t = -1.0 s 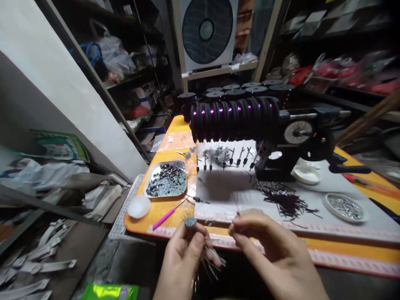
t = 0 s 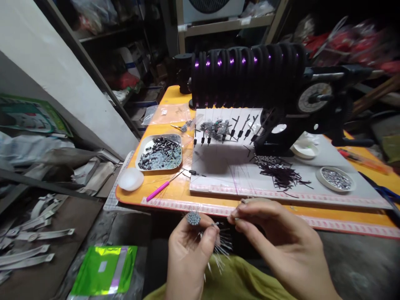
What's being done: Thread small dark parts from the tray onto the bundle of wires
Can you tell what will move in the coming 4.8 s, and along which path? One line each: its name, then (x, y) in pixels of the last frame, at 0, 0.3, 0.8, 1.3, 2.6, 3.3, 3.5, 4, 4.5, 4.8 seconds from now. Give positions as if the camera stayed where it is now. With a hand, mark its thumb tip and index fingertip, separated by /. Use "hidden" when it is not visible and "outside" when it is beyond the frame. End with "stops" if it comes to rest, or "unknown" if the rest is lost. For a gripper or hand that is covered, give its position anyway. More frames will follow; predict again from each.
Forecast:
bundle of gray-tipped wires: (194, 222) (196, 222) (197, 227) (205, 226) (200, 228) (205, 229) (207, 231) (212, 238) (214, 237) (214, 235)
left hand: (216, 225)/(211, 231) (216, 225)/(213, 233) (219, 228)/(213, 237) (228, 240)/(220, 236) (220, 240)/(217, 239) (220, 245)/(220, 242) (218, 244)/(221, 245) (217, 242)/(221, 247) (217, 248)/(222, 250) (216, 248)/(220, 249)
right hand: (239, 223)/(240, 218) (236, 231)/(234, 223) (233, 235)/(229, 224) (232, 240)/(226, 230) (230, 241)/(233, 223) (229, 239)/(242, 221) (229, 240)/(241, 223) (239, 244)/(240, 230) (243, 247)/(233, 233) (239, 251)/(239, 230)

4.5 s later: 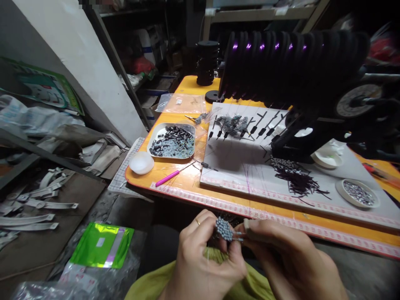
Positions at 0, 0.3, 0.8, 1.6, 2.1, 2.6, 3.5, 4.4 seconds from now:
bundle of gray-tipped wires: (224, 230) (223, 229) (213, 221) (217, 223) (220, 223) (220, 223) (222, 227) (219, 228)
left hand: (225, 241)/(231, 244) (224, 241)/(229, 243) (234, 240)/(230, 234) (231, 242)/(231, 240) (229, 241)/(232, 241) (231, 239)/(234, 241) (229, 238)/(234, 241) (228, 238)/(230, 241)
right hand: (253, 245)/(249, 229) (250, 248)/(257, 226) (248, 237)/(246, 238) (245, 233)/(264, 226) (246, 234)/(263, 229) (245, 235)/(264, 231) (247, 238)/(261, 234) (246, 239)/(258, 231)

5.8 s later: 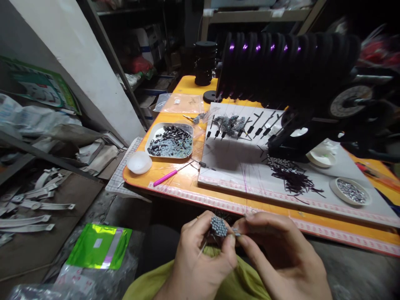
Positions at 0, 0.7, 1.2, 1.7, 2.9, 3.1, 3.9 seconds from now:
bundle of gray-tipped wires: (219, 227) (211, 223) (187, 204) (180, 181) (190, 172) (189, 172) (179, 171)
small black cylindrical component with leads: (202, 164) (202, 164) (202, 164) (205, 164) (214, 185) (213, 185) (203, 183)
left hand: (230, 239)/(230, 240) (228, 232)/(227, 234) (207, 206)/(204, 204) (202, 190)/(199, 176) (207, 169)/(214, 179) (208, 169)/(212, 179) (196, 171)/(199, 177)
right hand: (240, 237)/(249, 225) (241, 233)/(253, 223) (231, 193)/(227, 183) (222, 167)/(219, 171) (224, 195)/(219, 199) (222, 196)/(221, 206) (221, 203)/(228, 212)

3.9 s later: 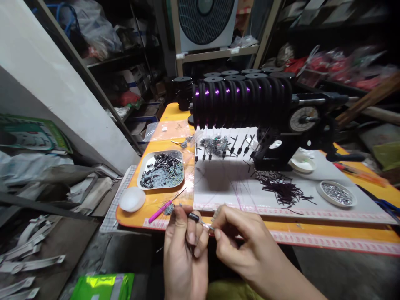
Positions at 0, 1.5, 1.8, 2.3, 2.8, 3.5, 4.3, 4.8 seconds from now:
bundle of gray-tipped wires: (169, 209) (140, 216) (140, 214) (167, 210) (162, 219) (168, 219) (157, 206) (175, 227)
small black cylindrical component with leads: (194, 217) (166, 216) (166, 215) (192, 216) (188, 225) (194, 228) (180, 209) (200, 236)
left hand: (184, 208)/(190, 210) (154, 212)/(158, 213) (156, 208)/(161, 212) (183, 208)/(191, 212) (180, 219)/(187, 220) (182, 217)/(192, 221) (171, 201)/(178, 204) (195, 226)/(200, 230)
right hand: (217, 234)/(224, 245) (236, 218)/(243, 235) (234, 196)/(225, 195) (218, 222)/(208, 226) (220, 237)/(219, 257) (215, 240)/(215, 257) (240, 200)/(222, 183) (212, 243)/(208, 255)

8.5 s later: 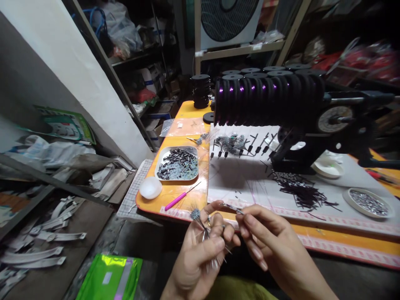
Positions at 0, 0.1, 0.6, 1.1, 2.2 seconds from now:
bundle of gray-tipped wires: (196, 217) (195, 217) (189, 218) (185, 219) (158, 214)
left hand: (226, 239)/(220, 207) (229, 241)/(224, 210) (210, 211)/(219, 205) (209, 213)/(210, 214) (172, 206)/(170, 209)
right hand: (243, 214)/(239, 224) (244, 215)/(240, 224) (237, 223)/(232, 232) (224, 234)/(218, 248) (236, 255)/(251, 271)

